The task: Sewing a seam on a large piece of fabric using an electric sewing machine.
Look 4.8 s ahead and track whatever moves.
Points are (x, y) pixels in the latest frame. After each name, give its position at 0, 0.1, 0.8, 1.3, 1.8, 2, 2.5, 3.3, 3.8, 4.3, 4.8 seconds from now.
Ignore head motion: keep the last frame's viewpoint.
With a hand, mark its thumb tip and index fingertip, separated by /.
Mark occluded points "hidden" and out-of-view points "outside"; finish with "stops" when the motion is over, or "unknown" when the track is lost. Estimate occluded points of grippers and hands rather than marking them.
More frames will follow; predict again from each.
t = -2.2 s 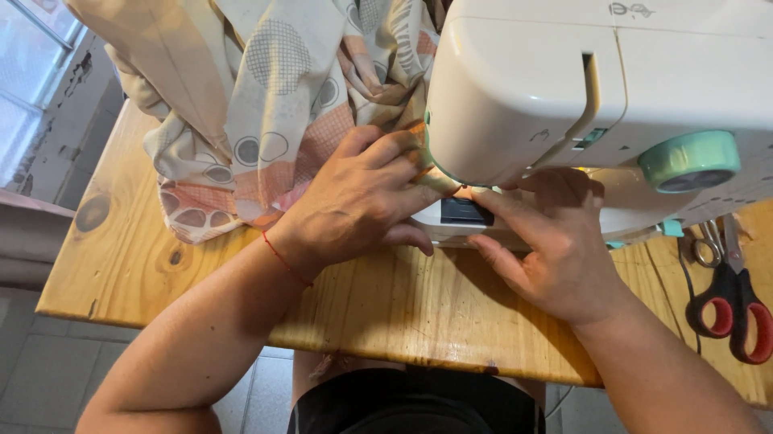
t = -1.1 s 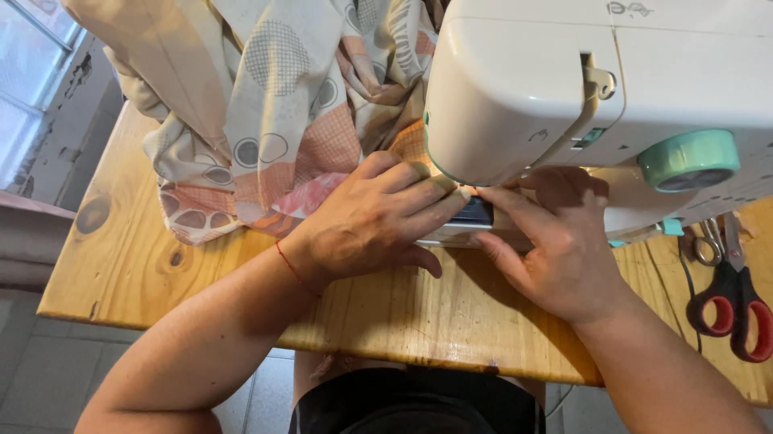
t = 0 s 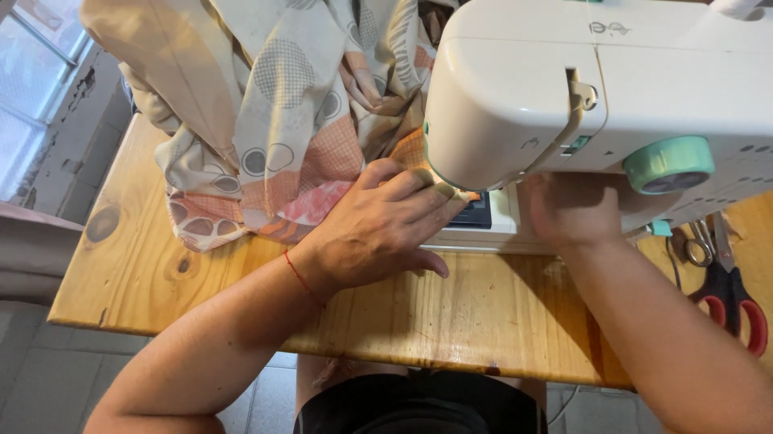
left hand: (451, 274)/(468, 194) (451, 273)/(469, 193) (449, 273)/(466, 195) (448, 271)/(468, 196) (443, 271)/(466, 196) (441, 270)/(467, 195) (441, 265)/(463, 196) (441, 263)/(465, 195) (439, 261)/(465, 198) stops
right hand: (554, 158)/(562, 110) (613, 144)/(596, 104) (488, 204)/(469, 189) (542, 172)/(545, 180) (529, 202)/(513, 192) (526, 204)/(500, 189) (526, 170)/(520, 156) (520, 201)/(484, 192) (519, 207)/(475, 191) (522, 204)/(481, 187) (530, 181)/(531, 185)

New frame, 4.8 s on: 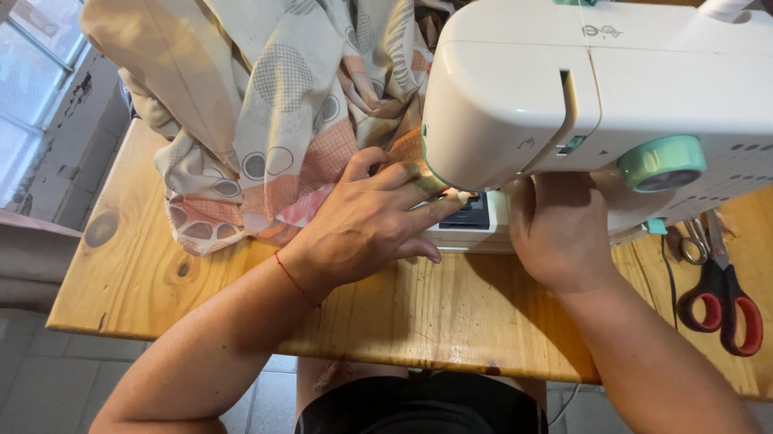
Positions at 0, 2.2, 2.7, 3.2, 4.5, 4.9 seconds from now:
large cream and orange patterned fabric: (278, 116) (281, 111) (276, 114) (279, 128) (274, 135) (277, 151)
left hand: (434, 258)/(461, 200) (389, 184)/(423, 184) (394, 240)/(391, 180) (357, 312)/(389, 272) (445, 267)/(454, 238) (299, 143)/(326, 118)

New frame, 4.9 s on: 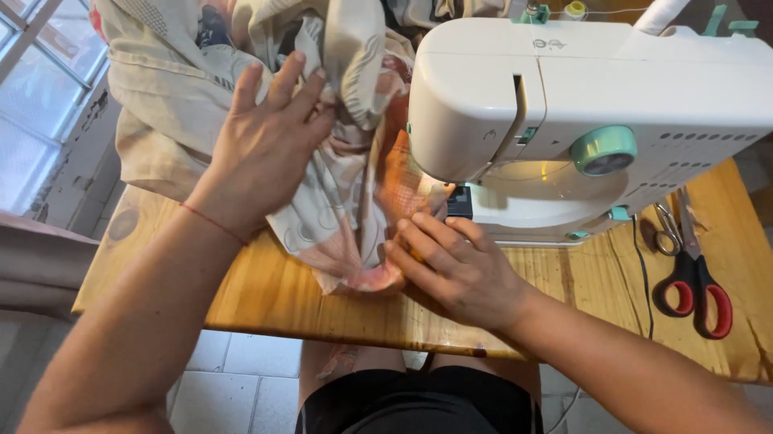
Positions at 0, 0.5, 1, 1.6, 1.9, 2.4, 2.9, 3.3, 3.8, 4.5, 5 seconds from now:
large cream and orange patterned fabric: (284, 145) (278, 174) (284, 180) (286, 193) (284, 195) (251, 199) (278, 199) (257, 226) (259, 257) (280, 288) (312, 302)
left hand: (303, 140)/(327, 118) (362, 248)/(374, 227) (252, 97)/(250, 93) (325, 103)/(332, 109) (305, 90)/(304, 52) (403, 367)/(402, 352) (259, 232)/(266, 248) (386, 336)/(377, 353) (200, 200)/(187, 146) (345, 289)/(371, 234) (351, 290)/(344, 212)
right hand: (419, 266)/(398, 248) (459, 261)/(461, 252) (451, 279)/(442, 275) (438, 299)/(427, 294) (441, 328)/(431, 317) (440, 351)/(424, 335) (489, 332)/(463, 320) (427, 388)/(435, 301) (445, 380)/(441, 351) (440, 431)/(422, 402) (458, 419)/(450, 388)

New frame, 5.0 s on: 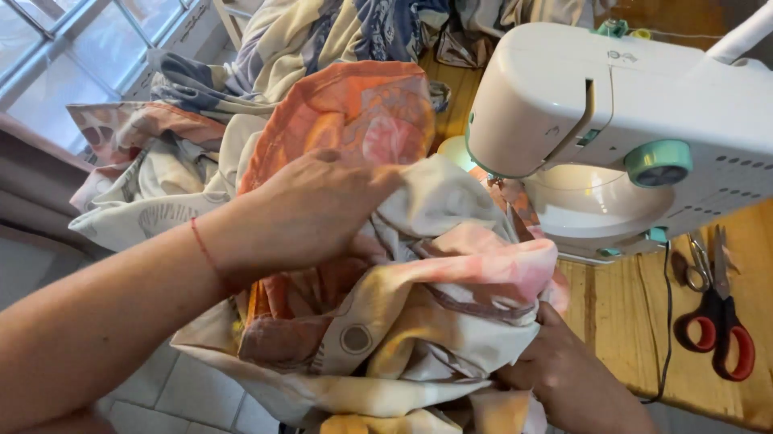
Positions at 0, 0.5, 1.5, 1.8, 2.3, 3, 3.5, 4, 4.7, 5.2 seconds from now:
large cream and orange patterned fabric: (356, 259) (345, 254) (333, 251) (320, 226) (323, 233) (330, 216) (321, 217) (328, 210) (313, 204) (313, 217)
left hand: (396, 253)/(400, 182) (398, 229)/(399, 170) (403, 237)/(392, 221) (269, 94)/(267, 90) (380, 229)/(394, 192) (363, 75)/(364, 76) (392, 117)/(375, 118) (343, 143)/(341, 143) (337, 149)/(323, 136) (438, 180)/(445, 173)
right hand: (474, 391)/(469, 365) (503, 361)/(504, 361) (465, 395)/(476, 395) (458, 399)/(475, 397) (465, 387)/(474, 392) outside (481, 300)/(493, 269) (503, 372)/(514, 353) (468, 372)/(476, 370) (499, 315)/(530, 276)

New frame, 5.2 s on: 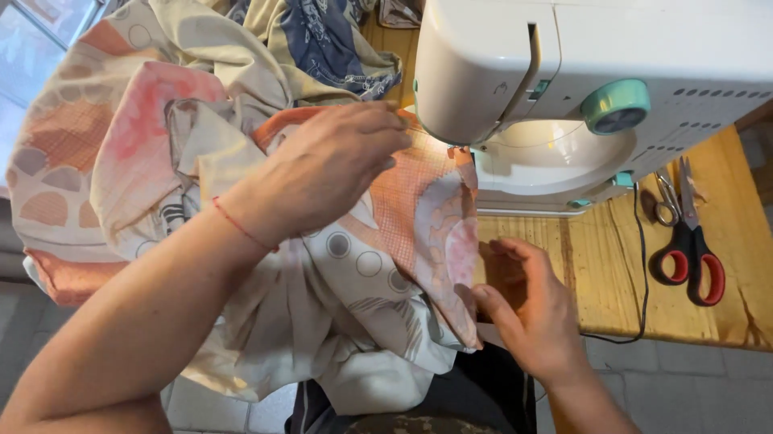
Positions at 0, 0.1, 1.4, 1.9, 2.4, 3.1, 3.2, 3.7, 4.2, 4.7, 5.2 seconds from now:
large cream and orange patterned fabric: (266, 223) (265, 227) (259, 192) (257, 189) (258, 187) (261, 190) (262, 190) (263, 200) (262, 206) stops
left hand: (392, 162)/(398, 154) (409, 179)/(422, 162) (424, 199)/(424, 158) (425, 211)/(437, 158) (428, 225)/(448, 154) (429, 227)/(444, 170) (429, 230)/(445, 173) (431, 315)/(442, 309) (440, 217)/(442, 215) (461, 222)/(456, 240) (461, 212)/(456, 232)
right hand: (477, 289)/(503, 244) (457, 283)/(483, 244) (455, 193)/(467, 170) (453, 193)/(454, 167) (508, 150)/(512, 140) (480, 216)/(458, 216) (453, 239)/(450, 226) (456, 268)/(459, 249) (456, 272)/(458, 263) (439, 276)/(449, 272) (434, 278)/(442, 275)

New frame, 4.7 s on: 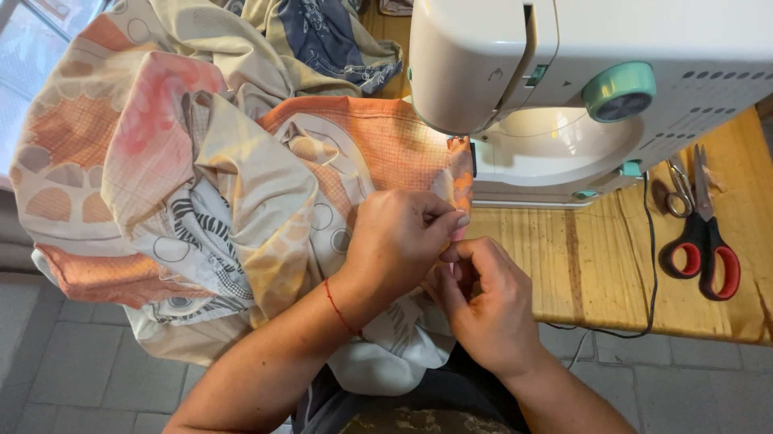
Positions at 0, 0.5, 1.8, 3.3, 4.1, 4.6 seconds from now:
left hand: (459, 213)/(455, 232) (458, 203)/(453, 224) (454, 206)/(462, 209) (432, 184)/(440, 163) (449, 159)/(441, 168) (447, 153)/(436, 162)
right hand: (437, 269)/(447, 264) (431, 270)/(440, 267) (473, 189)/(471, 185) (457, 197)/(460, 218) (460, 207)/(465, 212) (450, 214)/(457, 228)

